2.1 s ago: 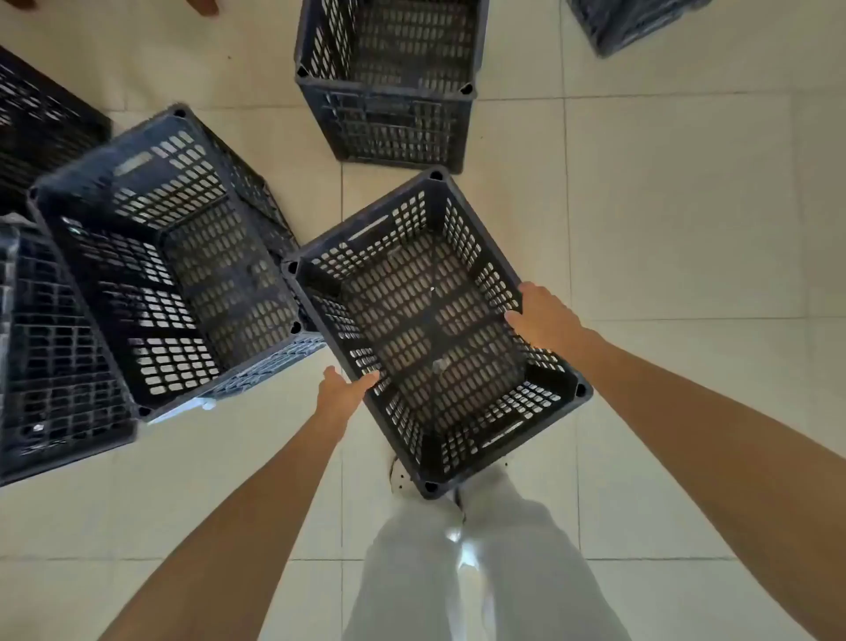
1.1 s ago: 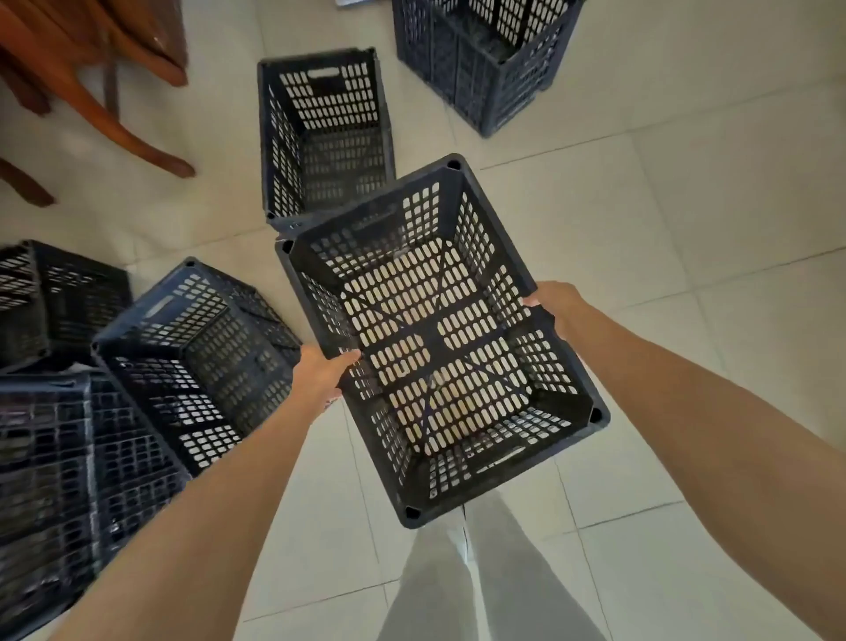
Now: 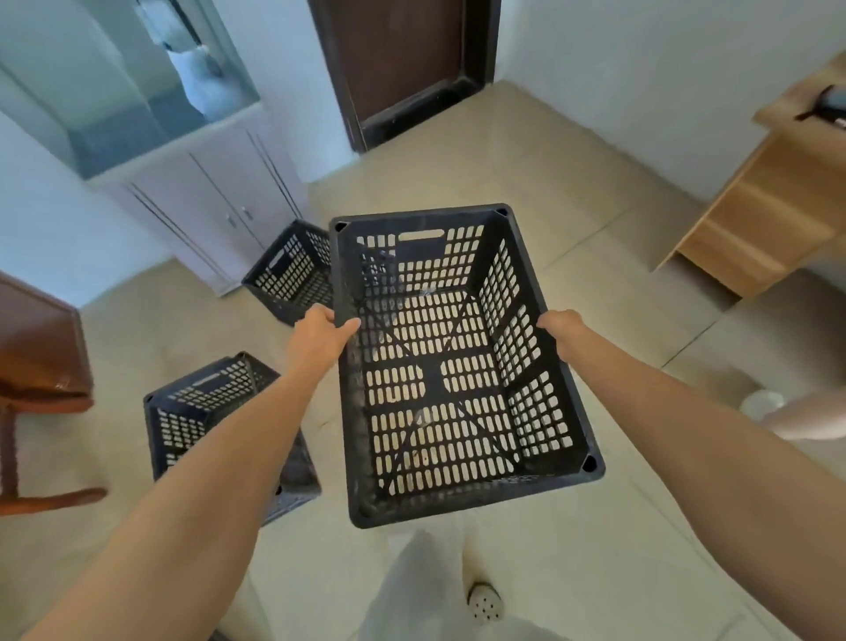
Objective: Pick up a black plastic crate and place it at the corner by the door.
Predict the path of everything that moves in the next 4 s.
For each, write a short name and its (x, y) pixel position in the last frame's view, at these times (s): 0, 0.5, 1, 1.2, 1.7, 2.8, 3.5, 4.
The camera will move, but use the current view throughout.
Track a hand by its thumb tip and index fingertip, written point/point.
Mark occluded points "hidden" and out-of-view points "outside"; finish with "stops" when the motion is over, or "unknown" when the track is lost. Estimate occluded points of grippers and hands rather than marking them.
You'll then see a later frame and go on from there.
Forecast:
black plastic crate: (456, 363) (506, 175) (577, 63) (590, 39) (611, 13) (583, 89) (580, 89) (596, 33)
left hand: (357, 317)/(335, 323) (430, 123)/(415, 136) (522, 28)/(504, 37) (539, 10)/(521, 19) (560, 12)/(548, 15) (556, 104)/(544, 110) (560, 96)/(550, 102) (572, 36)/(566, 38)
right hand: (540, 326)/(546, 329) (596, 158)/(589, 156) (651, 51)/(647, 50) (660, 20)/(656, 19) outside (615, 70)/(612, 74) (597, 72)/(600, 74) (599, 22)/(596, 27)

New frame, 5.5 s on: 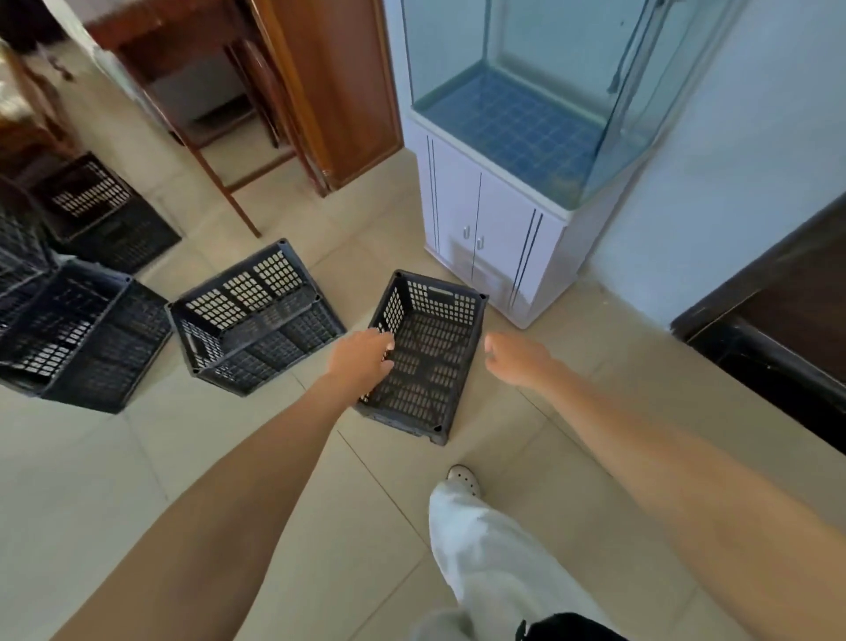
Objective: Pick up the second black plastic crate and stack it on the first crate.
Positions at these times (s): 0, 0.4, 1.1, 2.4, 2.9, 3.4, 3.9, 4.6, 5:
black plastic crate: (420, 354) (420, 354) (420, 354) (421, 377) (436, 386) (553, 435) (744, 560) outside outside
left hand: (392, 358)/(390, 345) (344, 306)/(345, 299) (369, 308)/(364, 302) (375, 315)/(364, 313) (387, 299)/(371, 300) (526, 320)/(512, 313) (805, 434)/(761, 427) outside outside
right hand: (487, 352)/(491, 354) (437, 300)/(440, 302) (439, 344)/(444, 346) (450, 366)/(458, 373) (488, 379)/(490, 392) (667, 498)/(655, 511) outside outside outside

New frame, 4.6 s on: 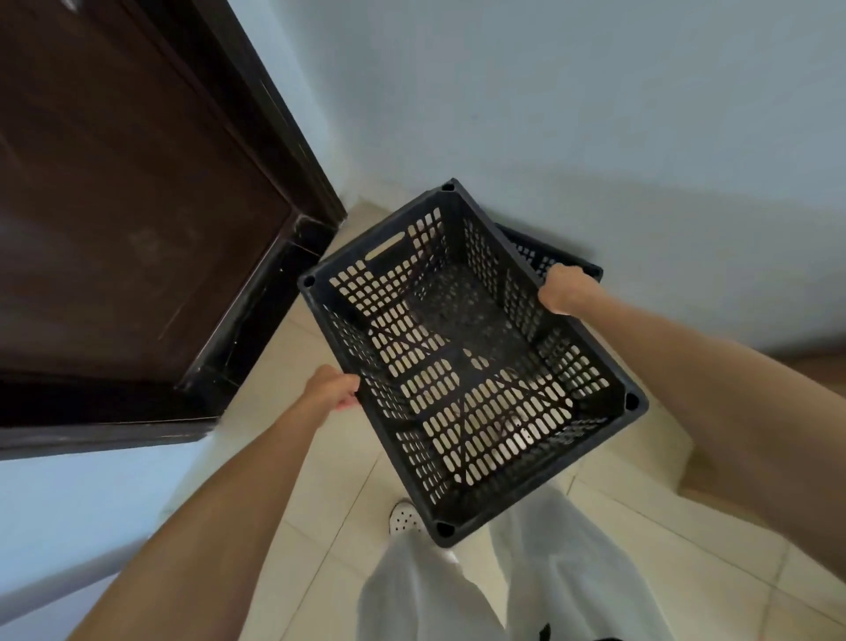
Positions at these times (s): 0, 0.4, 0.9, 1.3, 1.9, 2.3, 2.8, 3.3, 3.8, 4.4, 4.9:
black plastic crate: (467, 361) (487, 286) (494, 239) (495, 238) (515, 237) stops
left hand: (362, 387)/(355, 383) (410, 330)/(402, 332) (430, 281)/(429, 290) (435, 275)/(437, 281) (468, 285)/(474, 292) (461, 284)/(466, 295) (467, 269)/(457, 274) (516, 324)/(522, 307) (526, 325)/(537, 304) (537, 325)/(553, 301) (572, 321)/(578, 295)
right hand: (545, 287)/(555, 289) (554, 207)/(559, 208) (556, 179)/(561, 180) (553, 184)/(563, 178) (563, 174)/(572, 166) (559, 185)/(569, 171) (558, 203)/(561, 173) (544, 348)/(542, 319) (577, 351)/(554, 323) (565, 320)/(580, 295) (596, 300)/(612, 262)

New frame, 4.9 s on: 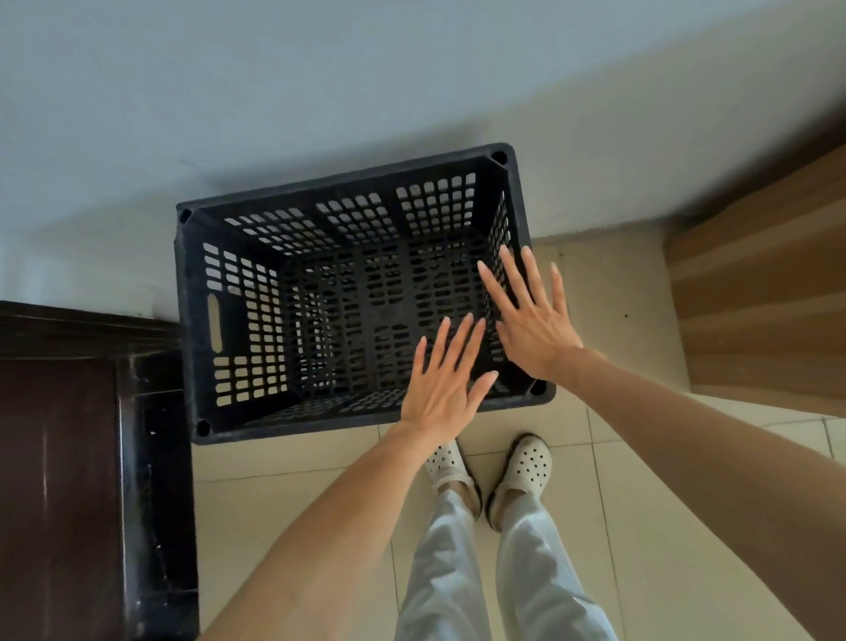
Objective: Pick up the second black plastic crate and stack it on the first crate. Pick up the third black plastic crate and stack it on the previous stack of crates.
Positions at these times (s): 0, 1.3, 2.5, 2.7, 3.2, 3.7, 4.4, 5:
left hand: (490, 371)/(475, 325) (220, 332)/(183, 302) (330, 264)/(306, 179) (309, 248)/(295, 172) (136, 358)/(116, 312) outside outside unknown
right hand: (502, 318)/(490, 262) (162, 311)/(151, 277) (369, 239)/(322, 177) (360, 232)/(315, 175) (186, 292)/(179, 277) outside outside outside

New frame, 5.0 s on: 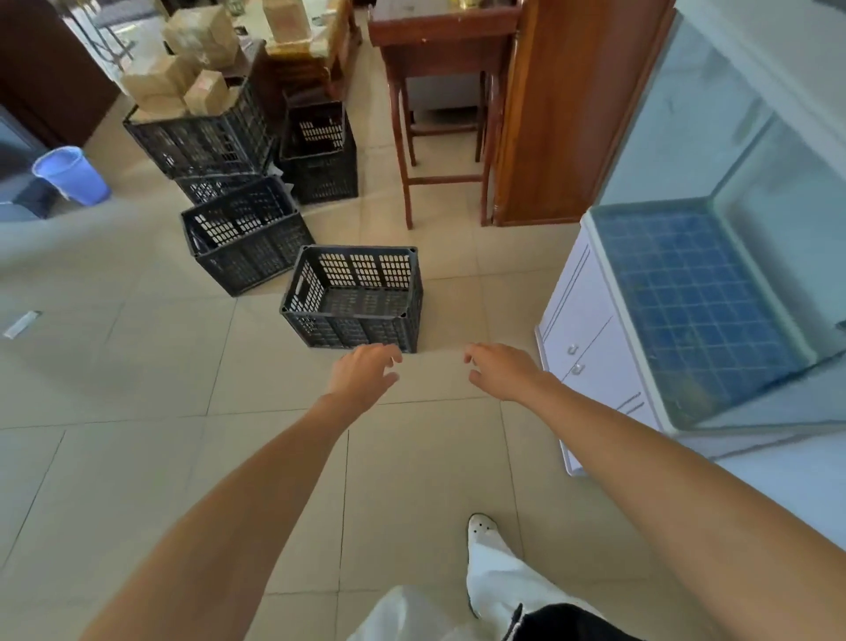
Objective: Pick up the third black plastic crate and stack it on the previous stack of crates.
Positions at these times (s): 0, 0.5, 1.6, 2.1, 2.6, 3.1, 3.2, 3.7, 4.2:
black plastic crate with white label: (247, 235) (247, 235) (247, 235) (247, 235) (247, 235) (247, 235) (247, 235) (253, 229) (226, 192)
left hand: (396, 369)/(399, 357) (267, 277)/(270, 270) (69, 177)/(74, 172) (48, 145)/(57, 141) (98, 128)/(110, 124) (173, 161)/(185, 159) (185, 174)/(198, 171) (230, 201)/(236, 193) (204, 151)/(212, 151)
right hand: (474, 368)/(469, 358) (335, 285)/(334, 287) (139, 168)/(144, 175) (104, 151)/(107, 156) (138, 141)/(147, 147) (195, 189)/(209, 193) (206, 202)/(219, 206) (244, 231)/(251, 241) (217, 190)/(223, 206)

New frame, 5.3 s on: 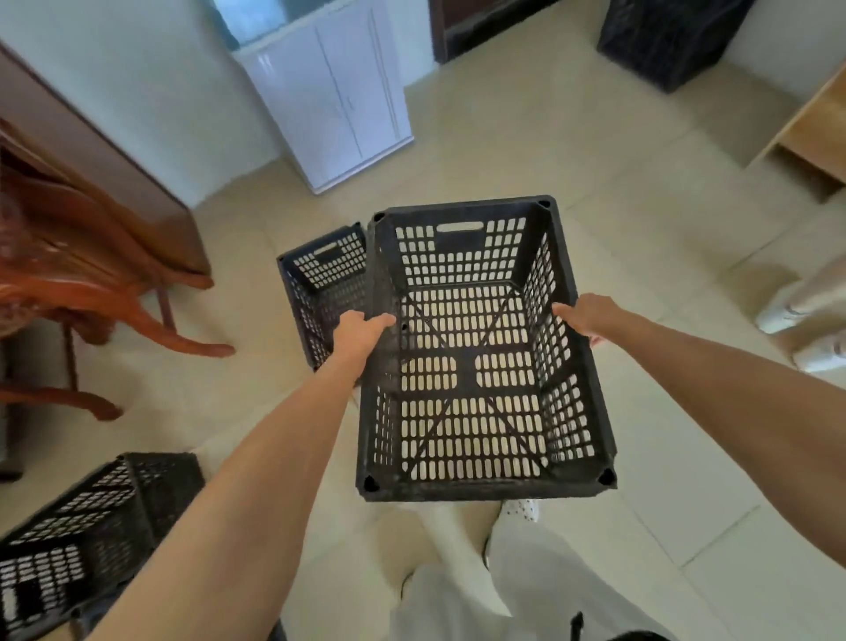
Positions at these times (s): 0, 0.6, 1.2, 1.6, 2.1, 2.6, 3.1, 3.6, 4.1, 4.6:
black plastic crate with white label: (476, 350) (578, 180) (578, 50) outside outside outside outside outside outside outside
left hand: (395, 316)/(369, 321) (519, 88)/(491, 104) outside outside outside outside outside outside outside outside
right hand: (552, 303)/(577, 331) (691, 112)/(701, 136) outside/(680, 12) outside outside outside outside outside outside outside

